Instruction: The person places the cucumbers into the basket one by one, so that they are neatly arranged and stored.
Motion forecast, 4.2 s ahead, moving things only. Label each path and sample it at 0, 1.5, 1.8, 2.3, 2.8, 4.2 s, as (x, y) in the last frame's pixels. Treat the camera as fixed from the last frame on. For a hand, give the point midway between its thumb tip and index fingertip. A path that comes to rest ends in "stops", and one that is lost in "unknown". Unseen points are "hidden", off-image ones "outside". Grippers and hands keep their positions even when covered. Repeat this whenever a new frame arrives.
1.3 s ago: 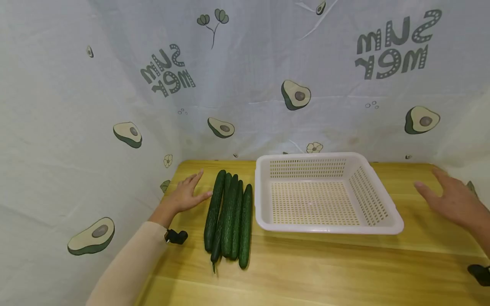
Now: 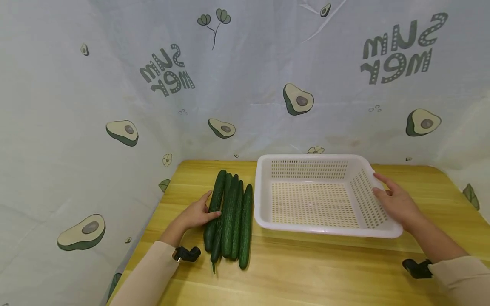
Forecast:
thick dark green cucumber: (214, 210) (207, 198) (207, 192) (216, 172) (241, 167) (299, 174)
left hand: (224, 202) (210, 206) (209, 202) (216, 188) (232, 185) (288, 174)
right hand: (388, 180) (391, 183) (391, 183) (391, 184) (391, 183) (393, 188)

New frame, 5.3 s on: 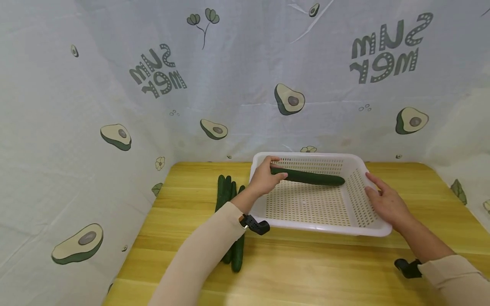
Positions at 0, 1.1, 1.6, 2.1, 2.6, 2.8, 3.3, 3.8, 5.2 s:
green cucumber with a stem: (212, 229) (212, 229) (212, 229) (212, 229) (212, 229) (212, 229) (212, 229) (211, 230) (212, 201)
left hand: (294, 166) (272, 155) (278, 154) (264, 161) (229, 187) (223, 197) (223, 212) (224, 213) (211, 217)

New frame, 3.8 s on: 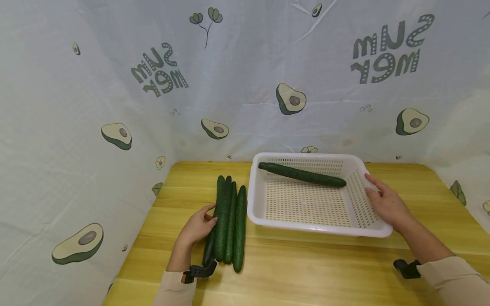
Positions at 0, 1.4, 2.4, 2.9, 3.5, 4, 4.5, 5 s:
green cucumber with a stem: (212, 229) (213, 200) (208, 197) (208, 187) (212, 180) (221, 176) (259, 181) (289, 185)
left hand: (225, 212) (212, 217) (202, 213) (201, 201) (202, 197) (209, 194) (245, 192) (278, 190)

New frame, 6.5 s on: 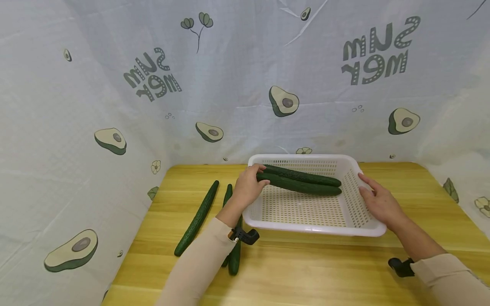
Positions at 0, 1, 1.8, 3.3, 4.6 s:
long green cucumber: (198, 218) (198, 218) hidden (201, 207) (203, 196)
left hand: (276, 174) (267, 170) (231, 186) (209, 207) (204, 207)

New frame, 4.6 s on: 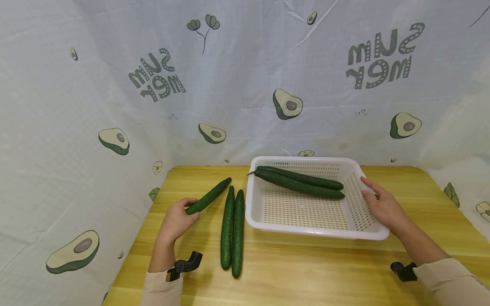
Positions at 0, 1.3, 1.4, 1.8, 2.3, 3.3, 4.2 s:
long green cucumber: (208, 197) (231, 179) (238, 181) (265, 190) (304, 197) (312, 200) (304, 198)
left hand: (206, 208) (223, 195) (229, 196) (256, 200) (293, 201) (310, 199) (283, 192)

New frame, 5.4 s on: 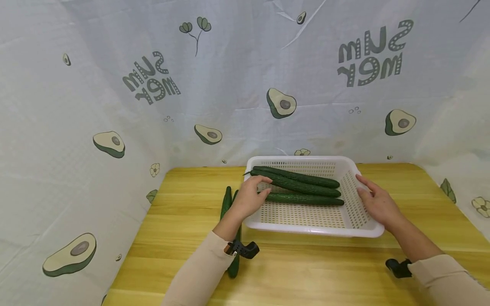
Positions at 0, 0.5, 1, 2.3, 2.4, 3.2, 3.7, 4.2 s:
slim green cucumber: (225, 208) (225, 208) (225, 208) (217, 213) (216, 211) (214, 207) (207, 203) (210, 193)
left hand: (281, 186) (257, 187) (234, 208) (225, 218) (223, 217) (215, 219) (207, 208) (208, 200)

